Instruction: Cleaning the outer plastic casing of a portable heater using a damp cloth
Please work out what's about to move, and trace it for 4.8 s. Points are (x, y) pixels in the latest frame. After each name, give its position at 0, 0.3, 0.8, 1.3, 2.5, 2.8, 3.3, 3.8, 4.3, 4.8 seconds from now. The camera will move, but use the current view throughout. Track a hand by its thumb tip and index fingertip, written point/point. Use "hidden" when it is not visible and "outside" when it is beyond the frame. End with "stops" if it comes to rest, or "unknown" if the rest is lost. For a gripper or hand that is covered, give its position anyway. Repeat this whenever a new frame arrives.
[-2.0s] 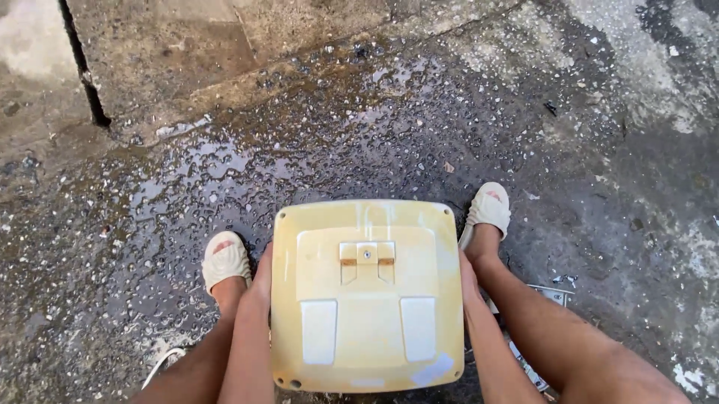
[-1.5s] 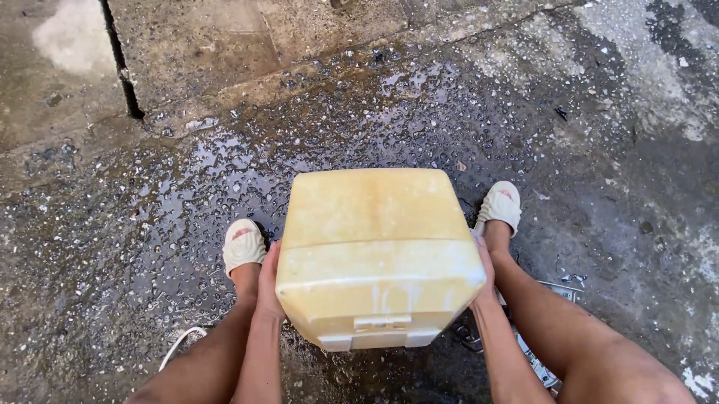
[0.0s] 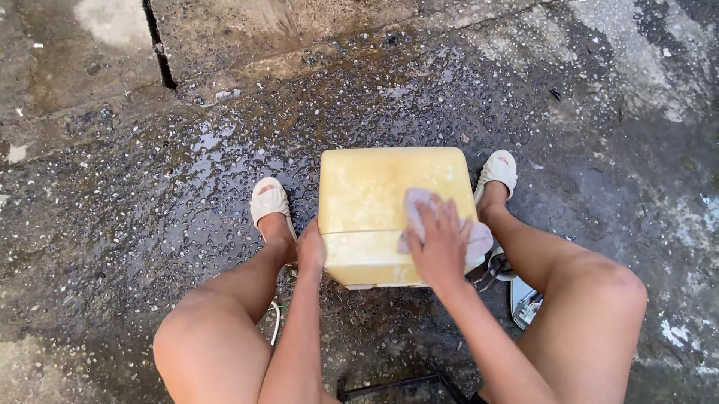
yellowed plastic heater casing: (395, 218) (398, 217) (397, 218) (385, 214) (401, 206) (400, 200) (395, 206) (394, 207) (395, 200) (399, 208)
stained pale lilac cloth: (445, 227) (355, 212) (424, 227) (463, 230) (340, 228) (321, 227) (330, 236) (331, 216) (329, 192) (330, 185)
left hand: (314, 220)/(321, 217) (307, 235)/(309, 233) (319, 211)/(318, 215) (313, 208)/(313, 212) (335, 217)/(321, 212) (311, 217)/(313, 205) (334, 234)/(336, 225) (334, 220)/(337, 209) (335, 205)/(336, 195) (332, 189)/(333, 179)
right hand: (407, 230)/(415, 204) (325, 229)/(322, 200) (380, 240)/(386, 210) (449, 239)/(468, 216) (365, 212)/(365, 181) (384, 190)/(395, 159) (386, 193)/(394, 161) (386, 195)/(394, 163) (383, 195)/(391, 163) (377, 199)/(386, 165)

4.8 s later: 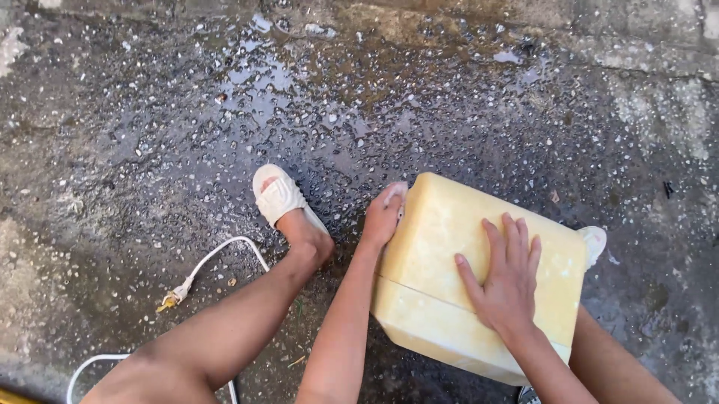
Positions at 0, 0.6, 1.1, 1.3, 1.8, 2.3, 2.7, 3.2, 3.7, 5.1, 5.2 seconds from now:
yellowed plastic heater casing: (477, 276) (475, 279) (472, 279) (465, 280) (472, 267) (451, 260) (468, 283) (459, 282) (469, 276) (467, 262) (467, 260)
stained pale lilac cloth: (397, 196) (400, 178) (394, 183) (395, 197) (493, 291) (545, 318) (522, 321) (513, 268) (390, 161) (519, 246) (508, 269)
left hand: (396, 201)/(399, 187) (401, 176)/(405, 167) (396, 174)/(399, 174) (396, 193)/(396, 179) (498, 321)/(505, 292) (535, 344)/(528, 281) (467, 290)/(454, 246) (423, 250)/(385, 221) (426, 253)/(404, 216) (496, 255)/(491, 217) (492, 254)/(487, 216)
right hand: (460, 259)/(488, 222) (449, 253)/(483, 218) (447, 252)/(480, 217) (446, 252)/(477, 219) (564, 297)/(572, 278) (544, 328)/(548, 305) (545, 346)/(570, 312) (487, 264)/(514, 241) (389, 159)/(403, 152) (513, 249)/(506, 234) (505, 266)/(498, 251)

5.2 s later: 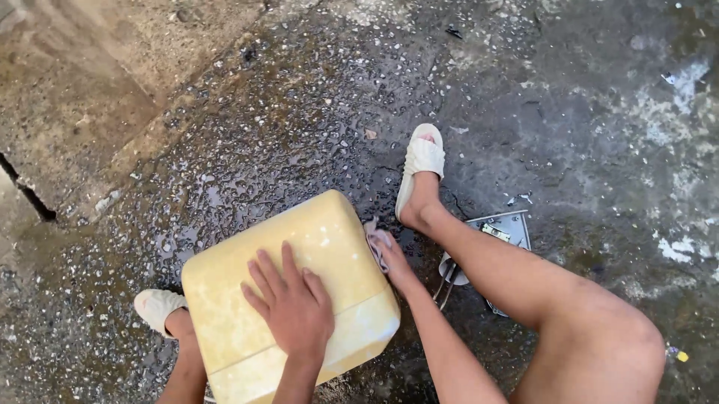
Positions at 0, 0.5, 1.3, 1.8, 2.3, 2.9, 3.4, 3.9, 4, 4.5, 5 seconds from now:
yellowed plastic heater casing: (289, 299) (299, 284) (302, 297) (300, 302) (301, 303) (304, 310) (304, 311) (355, 279) (365, 263) (343, 248) (329, 268)
stained pale lilac cloth: (377, 242) (342, 204) (389, 264) (336, 222) (396, 278) (406, 286) (404, 268) (444, 226) (446, 210) (403, 203) (409, 254)
left hand: (308, 273)/(285, 247) (304, 281)/(272, 255) (281, 304)/(251, 276) (283, 307)/(252, 278) (278, 316)/(251, 288) (213, 327)/(199, 318) unknown
right hand: (364, 249)/(361, 234) (343, 204)/(341, 186) (390, 264)/(390, 252) (338, 226)/(337, 203) (397, 278)/(393, 275) (406, 285)/(408, 277) (396, 266)/(387, 261) (438, 217)/(426, 220) (442, 201)/(428, 208) (401, 196)/(404, 192) (398, 250)/(415, 227)

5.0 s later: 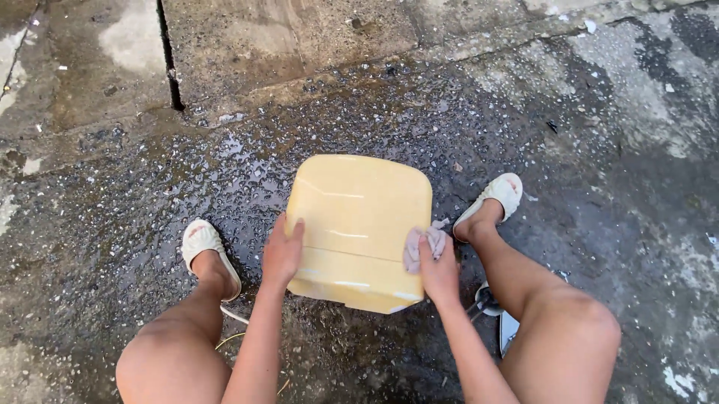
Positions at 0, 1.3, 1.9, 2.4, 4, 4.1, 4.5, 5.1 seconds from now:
stained pale lilac cloth: (424, 246) (422, 274) (452, 270) (391, 232) hidden hidden (381, 190) (370, 212)
left hand: (304, 220)/(285, 214) (313, 200)/(305, 169) (341, 234)/(328, 206) (337, 232)/(337, 209) (338, 239)/(337, 213) (339, 242)/(337, 216) (351, 194)/(345, 191) (335, 206)/(324, 201)
right hand: (420, 235)/(435, 230) (436, 288)/(421, 265) (489, 241)/(478, 238) (375, 210)/(395, 180) unknown

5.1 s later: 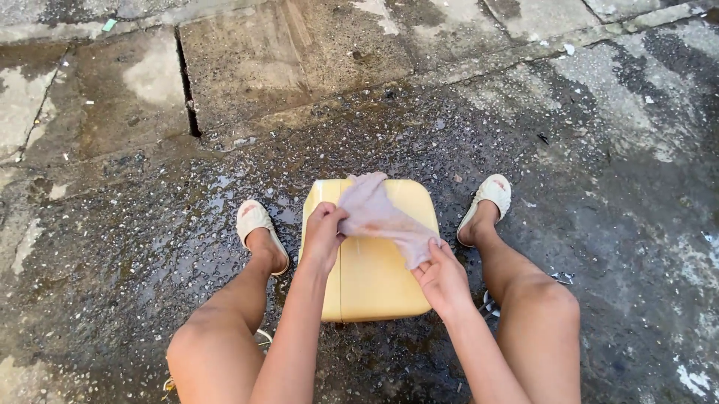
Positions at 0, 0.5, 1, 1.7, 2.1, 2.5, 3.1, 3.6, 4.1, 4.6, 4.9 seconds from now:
stained pale lilac cloth: (382, 218) (375, 241) (390, 62) (379, 207) (377, 141) (367, 114) (380, 229) (377, 233) (374, 257) (379, 241) (378, 247)
left hand: (349, 212)/(339, 209) (324, 253)/(325, 248) outside (324, 237)/(327, 222) (308, 110)/(311, 105) (279, 79)/(283, 58) (322, 287)/(328, 274) (320, 294)/(316, 271) (358, 218)/(345, 193) (330, 282)/(296, 267) (329, 318)/(318, 321)
right hand: (432, 238)/(428, 235) (424, 271)/(415, 251) (479, 28)/(473, 1) (443, 233)/(438, 221) (450, 134)/(452, 122) (465, 96)/(463, 75) (455, 284)/(453, 266) (442, 288)/(443, 265) (391, 225)/(405, 195) (440, 284)/(472, 272) (437, 307)/(449, 288)

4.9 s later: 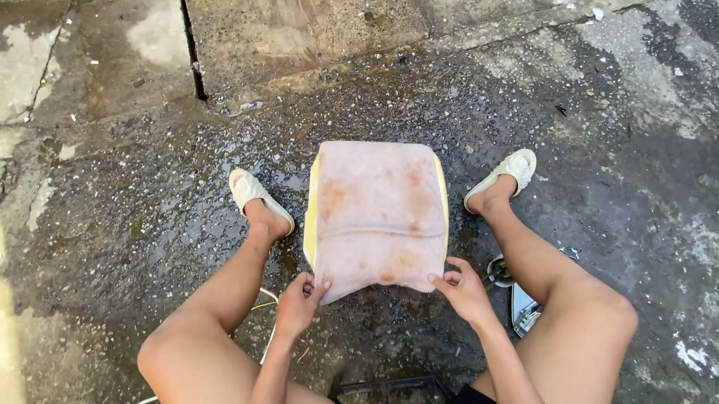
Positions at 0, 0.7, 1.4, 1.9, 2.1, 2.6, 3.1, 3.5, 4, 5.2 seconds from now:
yellowed plastic heater casing: (376, 215) (376, 215) (376, 215) (376, 215) (376, 215) (369, 218) (366, 223) (365, 224) (363, 216) (357, 209)
stained pale lilac cloth: (379, 219) (379, 221) (376, 231) (374, 224) (374, 227) (389, 231) (368, 226) (386, 274) (384, 218) (386, 202)
left hand: (326, 287)/(315, 289) (320, 297)/(305, 288) (354, 181)/(342, 160) (359, 170)/(350, 148) (313, 174)/(307, 159) (302, 224)/(302, 218) (305, 224)/(303, 220) (300, 224)/(300, 220) (301, 229)/(299, 227) (323, 216)/(298, 209)
right hand: (435, 281)/(448, 263) (438, 287)/(453, 293) (403, 178)/(417, 155) (378, 176)/(390, 150) (345, 206)/(355, 175) (357, 251)/(375, 220) (330, 174)/(349, 150) (364, 288)/(380, 255) (333, 202)/(351, 175) (343, 174)/(357, 161)

